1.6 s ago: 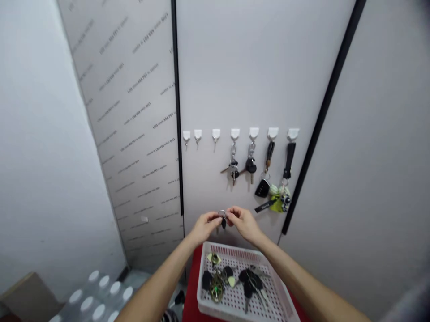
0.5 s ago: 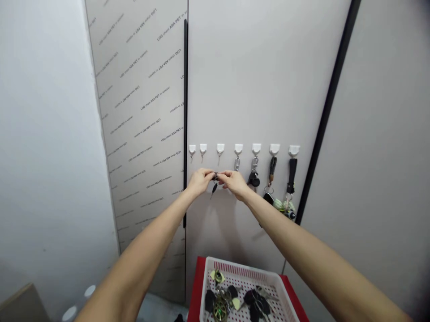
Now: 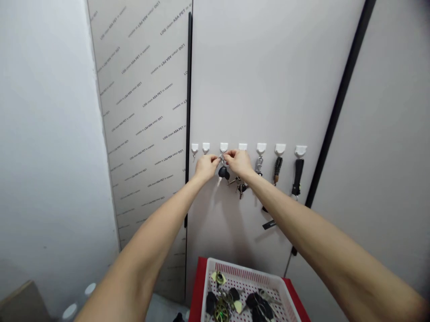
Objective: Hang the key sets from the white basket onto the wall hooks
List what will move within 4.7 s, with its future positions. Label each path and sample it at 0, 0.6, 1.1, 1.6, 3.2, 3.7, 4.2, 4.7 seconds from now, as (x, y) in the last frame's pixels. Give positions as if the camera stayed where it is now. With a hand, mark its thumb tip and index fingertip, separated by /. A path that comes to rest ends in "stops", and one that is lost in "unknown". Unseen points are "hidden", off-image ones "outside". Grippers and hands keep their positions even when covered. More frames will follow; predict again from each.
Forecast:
black keys with red accent: (254, 305) (254, 305) (254, 305) (250, 314) (209, 184) (206, 163) (205, 167) (205, 167)
left hand: (220, 159)/(221, 163) (218, 196)/(218, 195) (241, 297)/(244, 294) (240, 304)/(245, 301) (209, 175)/(209, 177) (204, 155)/(204, 157) (202, 205)/(201, 206) (227, 277)/(230, 275)
right hand: (225, 155)/(222, 157) (237, 191)/(233, 190) (263, 301)/(254, 291) (258, 315)/(246, 307) (212, 178)/(210, 179) (209, 158)/(205, 157) (228, 206)/(224, 203) (258, 303)/(259, 307)

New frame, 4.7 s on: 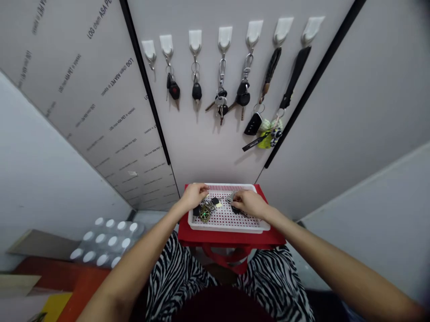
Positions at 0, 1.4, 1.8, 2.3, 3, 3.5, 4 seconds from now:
small bunch of black keys: (236, 207) (155, 101) (149, 75) (155, 84) stops
left hand: (208, 193)/(211, 191) (152, 89)/(153, 92) (143, 62)/(143, 68) (153, 106)/(153, 111) (216, 196)/(218, 196) (232, 122)/(215, 92) (298, 70)/(248, 9)
right hand: (234, 203)/(234, 204) (155, 86)/(155, 93) (146, 58)/(142, 57) (161, 75)/(157, 81) (240, 192)/(236, 198) (247, 137)/(248, 108) (313, 65)/outside

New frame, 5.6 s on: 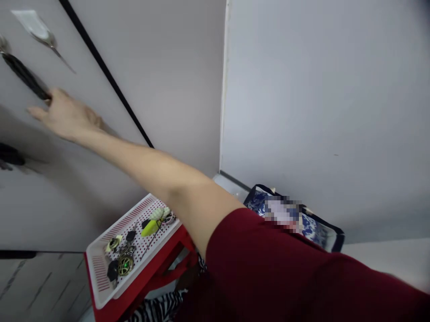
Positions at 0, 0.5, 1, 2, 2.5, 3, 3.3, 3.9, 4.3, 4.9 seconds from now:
silver and black keys on clip: outside outside outside outside outside outside (40, 226) hidden hidden hidden
car fob with braided strap: (48, 98) outside hidden hidden hidden hidden hidden hidden hidden hidden
right hand: (26, 107)/(39, 92) outside outside outside/(33, 178) outside unknown

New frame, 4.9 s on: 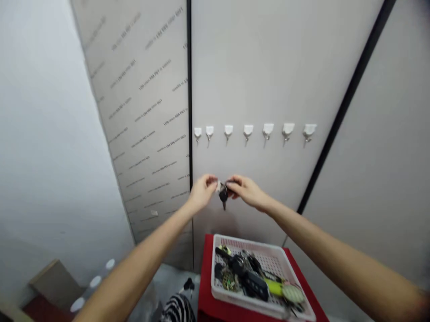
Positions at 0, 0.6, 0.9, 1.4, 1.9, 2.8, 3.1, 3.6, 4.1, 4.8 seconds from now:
car fob with braided strap: (253, 284) (253, 284) (253, 284) (253, 284) (253, 284) (296, 258) (291, 242) (285, 248) (324, 222) (313, 176)
left hand: (216, 184)/(218, 180) (245, 186)/(248, 207) (254, 153)/(261, 180) (253, 200)/(254, 220) (257, 282)/(255, 270) (241, 252)/(244, 249) (265, 254)/(267, 247) (264, 242)/(269, 242) (294, 212)/(291, 207) (305, 173)/(307, 179)
right hand: (227, 185)/(225, 186) (281, 192)/(280, 213) (304, 156)/(296, 184) (275, 210)/(281, 233) (279, 303)/(268, 285) (283, 249)/(285, 257) (288, 238)/(286, 243) (287, 247)/(282, 249) (306, 199)/(301, 199) (319, 147)/(315, 157)

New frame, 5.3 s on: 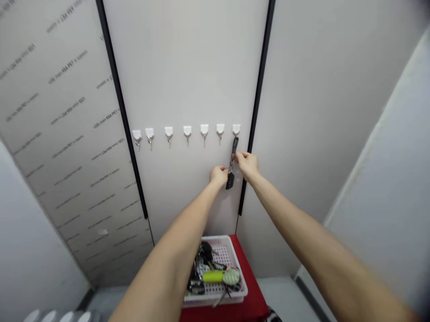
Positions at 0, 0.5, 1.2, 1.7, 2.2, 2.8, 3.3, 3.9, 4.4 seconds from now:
green charm keychain with black strap: (222, 276) (222, 276) (213, 255) (197, 235) (185, 222) (189, 225) (203, 249) (201, 241) (207, 225)
left hand: (229, 170)/(229, 172) (200, 234)/(204, 233) (203, 261)/(202, 240) (188, 240)/(184, 233) (180, 230)/(176, 227) (180, 233)/(177, 230) (198, 239)/(198, 231) (203, 223)/(199, 229) (212, 212)/(212, 211)
right hand: (237, 153)/(233, 157) (217, 257)/(213, 256) (210, 251)/(207, 255) (210, 248)/(206, 243) (209, 242)/(209, 243) (205, 229)/(205, 233) (198, 228)/(200, 230) (214, 223)/(208, 209) (206, 197)/(208, 199)

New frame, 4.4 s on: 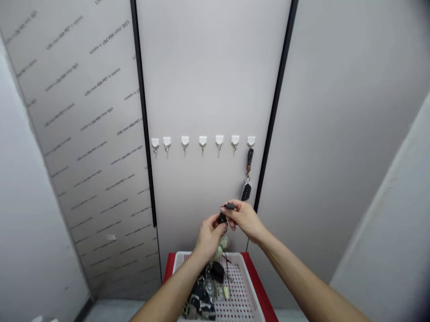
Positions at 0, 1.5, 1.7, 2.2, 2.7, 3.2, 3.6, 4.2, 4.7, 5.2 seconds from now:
black keys on carabiner: hidden (216, 272) (216, 272) (216, 273) (212, 280) (219, 270) (220, 268) (220, 249) (217, 166) (216, 169)
green charm keychain with black strap: (222, 239) (231, 193) (228, 196) stops
left hand: (227, 225)/(227, 223) (221, 211)/(223, 206) (205, 250)/(208, 244) (201, 279)/(207, 266) (200, 280)/(206, 273) (208, 284)/(208, 264) (201, 264)/(207, 263) (219, 236)/(219, 229) (220, 174)/(219, 173) (216, 179)/(214, 180)
right hand: (223, 208)/(224, 210) (236, 184)/(236, 174) (223, 250)/(219, 245) (216, 275)/(214, 265) (215, 288)/(210, 276) (217, 260)/(219, 262) (220, 258)/(222, 265) (220, 235)/(216, 239) (218, 155)/(221, 151) (218, 159)/(221, 159)

